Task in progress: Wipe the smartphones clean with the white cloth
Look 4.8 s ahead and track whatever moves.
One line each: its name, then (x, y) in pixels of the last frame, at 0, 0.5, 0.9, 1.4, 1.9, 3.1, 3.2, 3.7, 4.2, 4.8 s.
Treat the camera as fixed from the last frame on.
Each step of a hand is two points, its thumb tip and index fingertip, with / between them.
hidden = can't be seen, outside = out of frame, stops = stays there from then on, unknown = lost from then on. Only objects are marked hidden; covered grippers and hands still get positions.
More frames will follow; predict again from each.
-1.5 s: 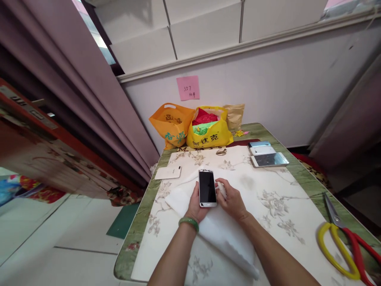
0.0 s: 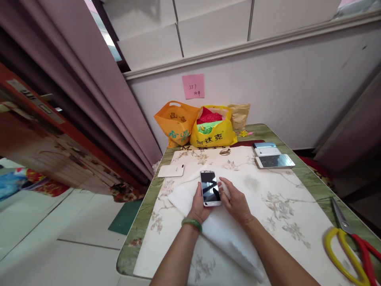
small spray bottle: (226, 190) (229, 191) (224, 193) (225, 192) (230, 190) (232, 187) (231, 188) (227, 195) (228, 160) (221, 156)
left hand: (202, 181)/(216, 181) (203, 182)/(209, 178) (199, 182)/(207, 178) (203, 184)/(214, 183) (202, 182)/(218, 182) (207, 182)/(223, 188) (208, 183)/(224, 189) (203, 181)/(216, 181) stops
right hand: (223, 190)/(221, 178) (224, 187)/(223, 183) (221, 193)/(222, 178) (221, 194)/(222, 179) (225, 191)/(225, 181) (229, 189)/(229, 176) (229, 189)/(228, 178) (223, 196)/(221, 185) (227, 161)/(231, 156) (231, 162)/(234, 156)

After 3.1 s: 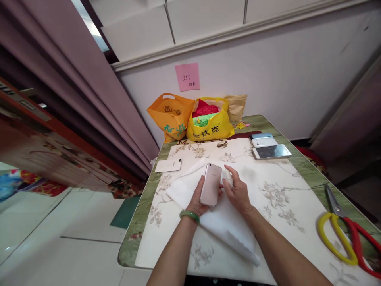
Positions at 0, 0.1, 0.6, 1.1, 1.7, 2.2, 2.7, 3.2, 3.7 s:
white smartphone with rose-gold back: (211, 184) (211, 187) (207, 182) (205, 182) (205, 182) (205, 183) (201, 183) (204, 187) (207, 189)
small spray bottle: (228, 180) (227, 180) (223, 187) (224, 153) (217, 149) stops
white cloth: (214, 214) (214, 214) (214, 214) (214, 214) (214, 214) (214, 214) (205, 208) (210, 212) (211, 214)
left hand: (203, 176)/(219, 181) (204, 176)/(220, 182) (199, 175)/(212, 174) (197, 175)/(212, 176) (196, 175)/(211, 175) (198, 174)/(213, 177) (196, 179)/(203, 174) (199, 176)/(210, 177) (202, 178)/(214, 182)
right hand: (225, 181)/(225, 169) (225, 182)/(225, 171) (219, 189)/(217, 178) (223, 154)/(227, 149) (228, 155)/(230, 149) (248, 174)/(253, 178) (204, 191)/(201, 186) (217, 180)/(213, 177) (214, 172)/(214, 172)

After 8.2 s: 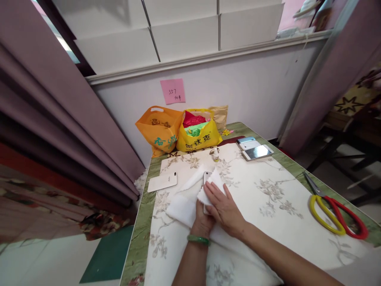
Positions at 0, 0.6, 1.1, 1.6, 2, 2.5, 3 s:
white cloth: (213, 220) (223, 220) (223, 223) (217, 224) (221, 221) (216, 223) (221, 223)
right hand: (210, 205)/(204, 187) (230, 185)/(230, 186) (232, 180)/(228, 179) (206, 218)/(199, 194) (208, 189)/(208, 171) (217, 235)/(206, 204) (210, 194)/(210, 174)

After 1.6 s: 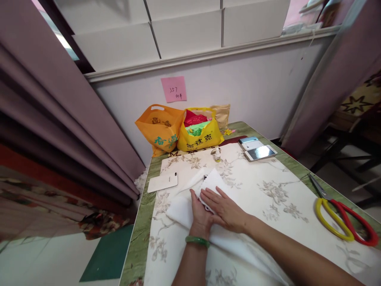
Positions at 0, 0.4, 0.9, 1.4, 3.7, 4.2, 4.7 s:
left hand: (196, 188)/(209, 188) (201, 187)/(211, 182) (197, 188)/(208, 186) (202, 187)/(213, 182) (197, 194)/(200, 186) (193, 189)/(207, 181) (195, 190)/(208, 185)
right hand: (208, 221)/(200, 196) (209, 191)/(209, 172) (219, 240)/(207, 207) (211, 195)/(212, 175) (198, 209)/(193, 191) (208, 187)/(211, 173) (206, 212)/(197, 195)

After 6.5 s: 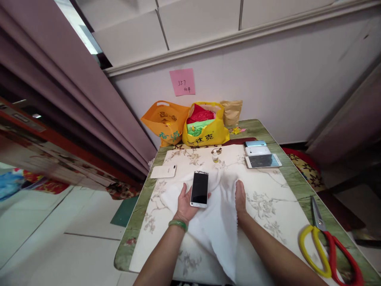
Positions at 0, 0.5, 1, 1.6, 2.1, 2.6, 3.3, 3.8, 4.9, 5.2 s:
white smartphone with rose-gold back: (199, 189) (198, 188) (199, 188) (196, 190) (197, 189) (203, 192) (207, 191) (201, 192) stops
white cloth: (214, 216) (216, 216) (216, 217) (216, 219) (214, 215) (214, 223) (214, 223) (208, 224) (208, 220) (205, 222)
left hand: (187, 184)/(198, 182) (185, 184)/(196, 180) (188, 185)/(196, 182) (189, 186)/(195, 183) (190, 183)/(197, 181) (198, 187)/(204, 186) (215, 205)/(196, 183) (202, 210)/(192, 196) (198, 210)/(194, 196) (198, 211)/(193, 197)

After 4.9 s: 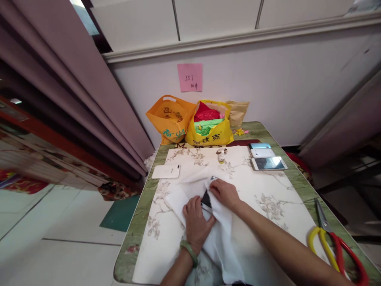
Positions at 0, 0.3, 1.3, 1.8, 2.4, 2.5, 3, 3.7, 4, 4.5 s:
white smartphone with rose-gold back: (209, 195) (208, 193) (204, 202) (211, 195) (210, 194) (209, 193) (210, 195) (208, 194) (208, 194) (211, 194)
white cloth: (218, 223) (214, 225) (212, 219) (216, 223) (218, 228) (218, 227) (218, 225) (215, 220) (212, 215) (214, 216)
left hand: (209, 213)/(204, 198) (207, 213)/(202, 199) (203, 211)/(202, 199) (197, 181)/(200, 170) (214, 211)/(202, 199) (214, 210)/(202, 199) (212, 211)/(202, 199) (209, 211)/(203, 199) (205, 210)/(203, 200) (212, 211)/(203, 200)
right hand: (212, 189)/(212, 189) (210, 198)/(210, 199) (208, 197)/(206, 197) (240, 196)/(237, 196) (220, 197)/(217, 198) (213, 204)/(211, 204) (218, 184)/(218, 185) (209, 191)/(210, 192) (212, 181)/(212, 182) (221, 180)/(222, 182)

